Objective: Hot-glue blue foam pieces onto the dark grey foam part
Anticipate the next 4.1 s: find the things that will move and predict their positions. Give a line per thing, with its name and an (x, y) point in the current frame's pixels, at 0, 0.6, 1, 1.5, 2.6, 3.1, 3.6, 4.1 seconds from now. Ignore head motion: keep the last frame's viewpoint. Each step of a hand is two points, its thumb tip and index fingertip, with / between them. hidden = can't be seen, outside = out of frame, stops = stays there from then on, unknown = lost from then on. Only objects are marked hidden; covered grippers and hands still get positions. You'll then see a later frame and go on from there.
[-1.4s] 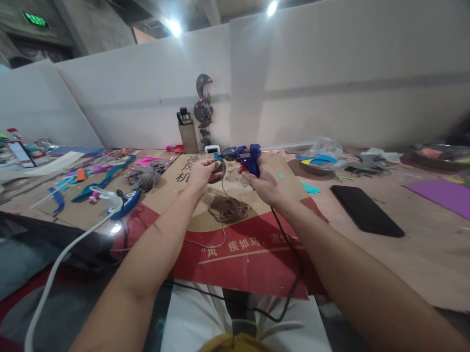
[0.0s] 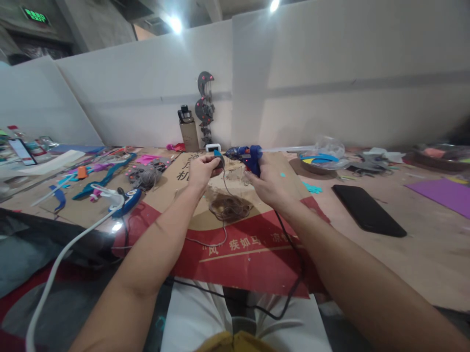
blue hot glue gun: (249, 154) (261, 175) (273, 175) (273, 175) hidden hidden hidden hidden
dark grey crescent with blue foam tip: (220, 165) (232, 170) (236, 170) (237, 170) (240, 172) stops
left hand: (223, 157)/(220, 158) (233, 164)/(230, 164) (240, 166)/(238, 166) stops
right hand: (245, 171)/(243, 159) (259, 176)/(267, 176) (235, 176)/(241, 172) (242, 173)/(245, 175) (245, 164)/(247, 167) (246, 164)/(248, 168) (246, 166)/(247, 169) (247, 169)/(255, 170)

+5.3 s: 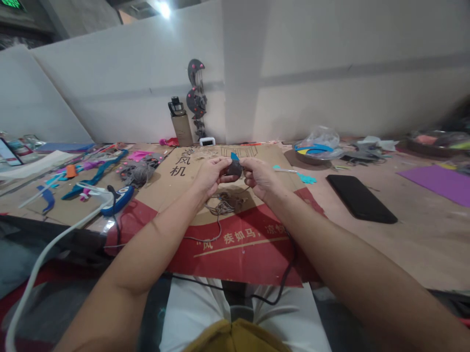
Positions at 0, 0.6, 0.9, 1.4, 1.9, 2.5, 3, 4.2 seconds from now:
dark grey crescent with blue foam tip: (235, 169) (235, 169) (235, 170) (237, 166) (235, 163) (233, 163) (208, 151) (201, 149)
left hand: (232, 160)/(232, 162) (235, 160)/(234, 163) (237, 161)/(235, 161) (241, 170)/(234, 165) (242, 165)/(233, 162) (235, 155)/(232, 157) (198, 142)/(197, 143) (196, 139)/(195, 141)
right hand: (239, 162)/(245, 164) (239, 161)/(244, 165) (239, 161)/(244, 164) (241, 160)/(242, 163) (239, 159)/(238, 160) (238, 161)/(229, 158) (233, 166)/(229, 170) (224, 185)/(229, 193)

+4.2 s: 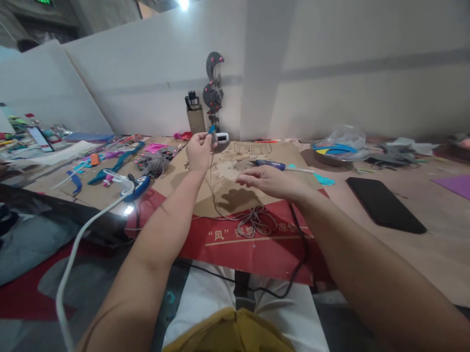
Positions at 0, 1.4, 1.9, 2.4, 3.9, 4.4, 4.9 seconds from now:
blue hot glue gun: (270, 165) (282, 137) hidden hidden (256, 147) (260, 145) (267, 143)
dark grey crescent with blue foam tip: (215, 143) (233, 161) (236, 161) stops
left hand: (211, 132)/(210, 134) (226, 145)/(226, 145) (231, 147)/(231, 147) stops
right hand: (237, 178)/(242, 187) (272, 156)/(272, 147) unknown

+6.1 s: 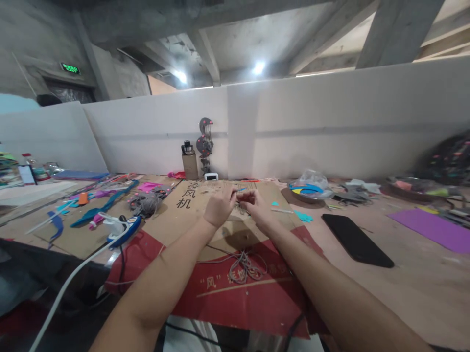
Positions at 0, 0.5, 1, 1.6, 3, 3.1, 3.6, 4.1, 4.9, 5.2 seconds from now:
dark grey crescent with blue foam tip: (238, 198) (237, 198) (242, 201) (243, 203) stops
left hand: (234, 194)/(238, 191) (237, 195)/(237, 194) (243, 194)/(239, 194) (242, 196)/(243, 197) (242, 193)/(240, 194) (242, 193)/(240, 194) (243, 194)/(243, 194) (245, 192)/(243, 194) (245, 193)/(244, 196) (242, 197)/(244, 195)
right hand: (240, 201)/(244, 195) (237, 200)/(239, 199) (243, 196)/(244, 200) (248, 201)/(248, 197) (251, 194)/(251, 193) (250, 194)/(250, 193) (253, 193)/(252, 194) (252, 192)/(251, 194) stops

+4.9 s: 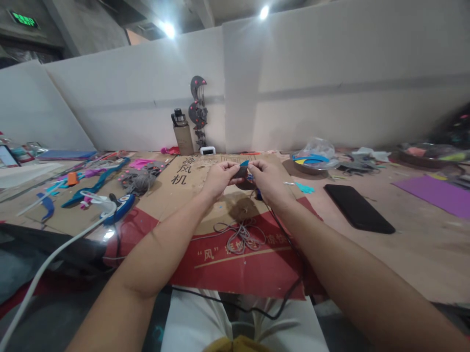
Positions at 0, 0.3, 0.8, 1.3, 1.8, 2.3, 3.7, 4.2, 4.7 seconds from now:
dark grey crescent with blue foam tip: (243, 175) (243, 176) (241, 177) (247, 181) (237, 183) (235, 182) (238, 180) (237, 178) (237, 176)
left hand: (242, 166)/(240, 168) (239, 170)/(241, 167) (239, 165)/(238, 167) (246, 174)/(243, 180) (238, 171)/(237, 177) (234, 171)/(232, 166) (239, 169)/(240, 169) (237, 169)/(236, 168) (235, 166)/(236, 166)
right hand: (248, 165)/(247, 168) (247, 163)/(248, 168) (245, 166)/(246, 169) (250, 167)/(261, 171) (248, 170)/(257, 172) (246, 168)/(250, 172) (245, 166)/(247, 162) (242, 166)/(244, 166) (242, 168)/(240, 164)

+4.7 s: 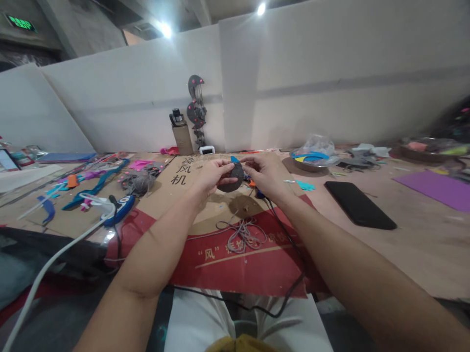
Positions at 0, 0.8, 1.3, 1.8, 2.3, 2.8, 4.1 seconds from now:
blue hot glue gun: (254, 186) hidden hidden (250, 177) (245, 151) (237, 158) (238, 158)
dark grey crescent with blue foam tip: (236, 175) (233, 168) (214, 160) (215, 162) stops
left hand: (234, 165)/(235, 165) (231, 159)/(230, 160) (211, 152)/(209, 152) (213, 154)/(212, 154) (218, 157)/(216, 158) stops
right hand: (241, 166)/(239, 163) (241, 167)/(241, 166) (239, 170)/(239, 179) (253, 185)/(256, 186) (240, 170)/(239, 162) (236, 172)/(234, 164) (236, 173)/(234, 160)

